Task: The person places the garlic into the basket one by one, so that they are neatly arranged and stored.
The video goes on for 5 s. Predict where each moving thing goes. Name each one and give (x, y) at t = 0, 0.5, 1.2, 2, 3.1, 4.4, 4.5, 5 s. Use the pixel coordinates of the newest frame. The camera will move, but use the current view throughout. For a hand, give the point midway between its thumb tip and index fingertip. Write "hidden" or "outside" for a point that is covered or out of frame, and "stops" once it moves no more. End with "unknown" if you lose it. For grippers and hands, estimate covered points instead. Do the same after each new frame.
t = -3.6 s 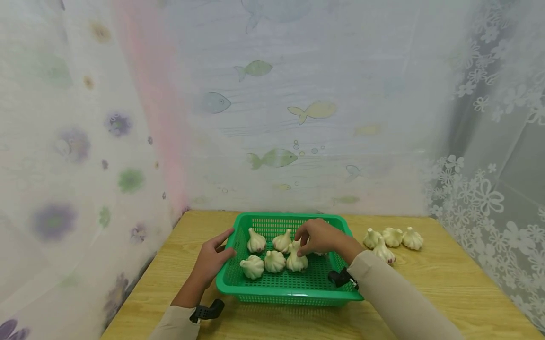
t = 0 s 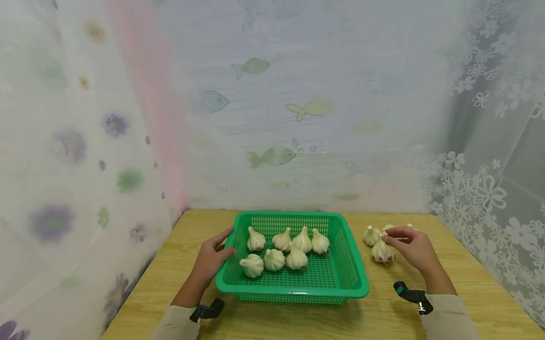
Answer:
white garlic bulb: (382, 251) (382, 251) (382, 252) (384, 247) (368, 221) (323, 237) (322, 238) (319, 248)
right hand: (381, 235) (378, 243) (379, 246) (383, 240) (366, 213) (319, 229) (318, 230) (314, 241)

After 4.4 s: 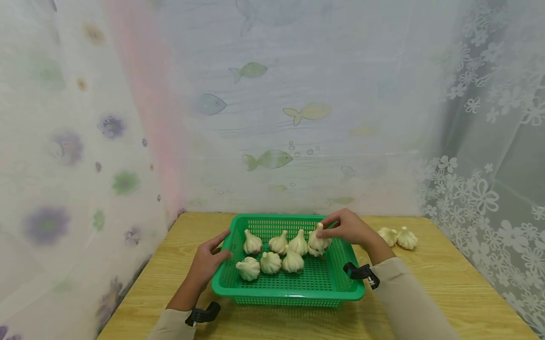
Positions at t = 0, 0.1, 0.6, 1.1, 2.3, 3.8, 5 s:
white garlic bulb: (319, 239) (318, 240) (316, 250) (314, 257) (313, 262) stops
right hand: (315, 232) (314, 233) (310, 244) (309, 250) (310, 258) (310, 251) (352, 216)

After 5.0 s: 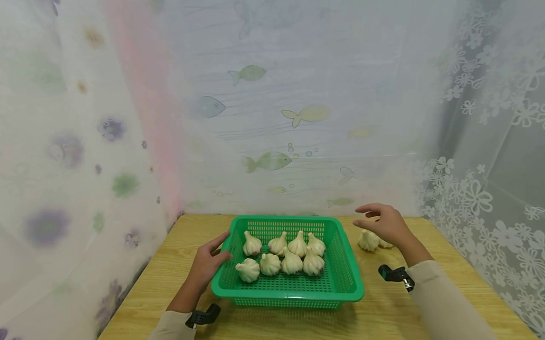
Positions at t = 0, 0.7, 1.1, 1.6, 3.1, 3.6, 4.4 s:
white garlic bulb: (404, 241) (404, 241) (404, 241) (405, 240) (410, 246) (404, 233) (387, 224)
right hand: (352, 216) (393, 216) (400, 226) (400, 233) (412, 241) (407, 230) (392, 221)

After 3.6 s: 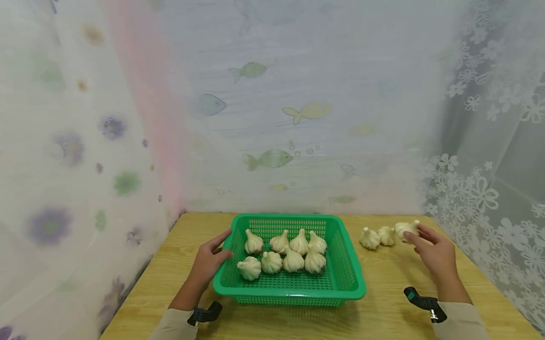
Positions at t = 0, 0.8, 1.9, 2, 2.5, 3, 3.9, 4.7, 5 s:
white garlic bulb: (406, 231) (389, 222) (319, 221) (312, 223) (297, 252) (285, 276) (274, 290) (266, 290) (259, 289)
right hand: (409, 228) (394, 219) (316, 218) (309, 221) (293, 250) (280, 273) (269, 287) (272, 293) (264, 294)

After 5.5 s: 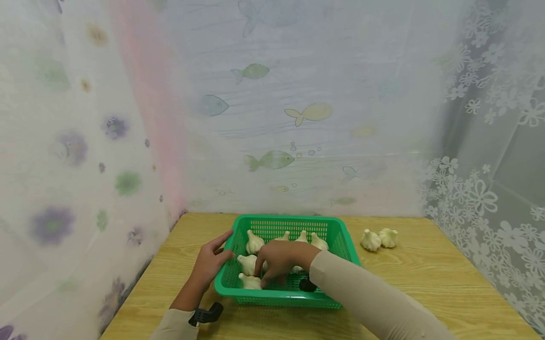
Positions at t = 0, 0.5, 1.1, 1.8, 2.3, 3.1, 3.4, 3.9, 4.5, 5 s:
right hand: (255, 283) (262, 268) (300, 242) (344, 233) (385, 218) (392, 234) (389, 236) unknown

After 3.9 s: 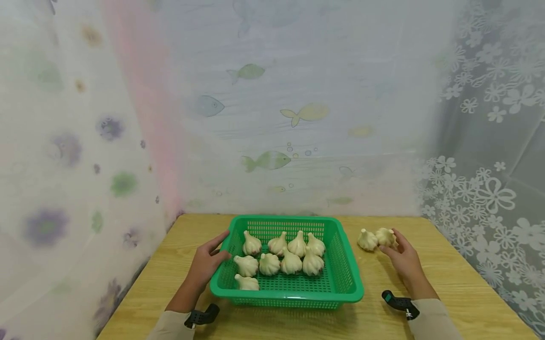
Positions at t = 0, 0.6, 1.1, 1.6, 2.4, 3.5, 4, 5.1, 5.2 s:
white garlic bulb: (386, 238) (387, 240) (387, 242) (388, 246) (390, 242) (354, 217) (314, 231) (279, 269) (279, 273)

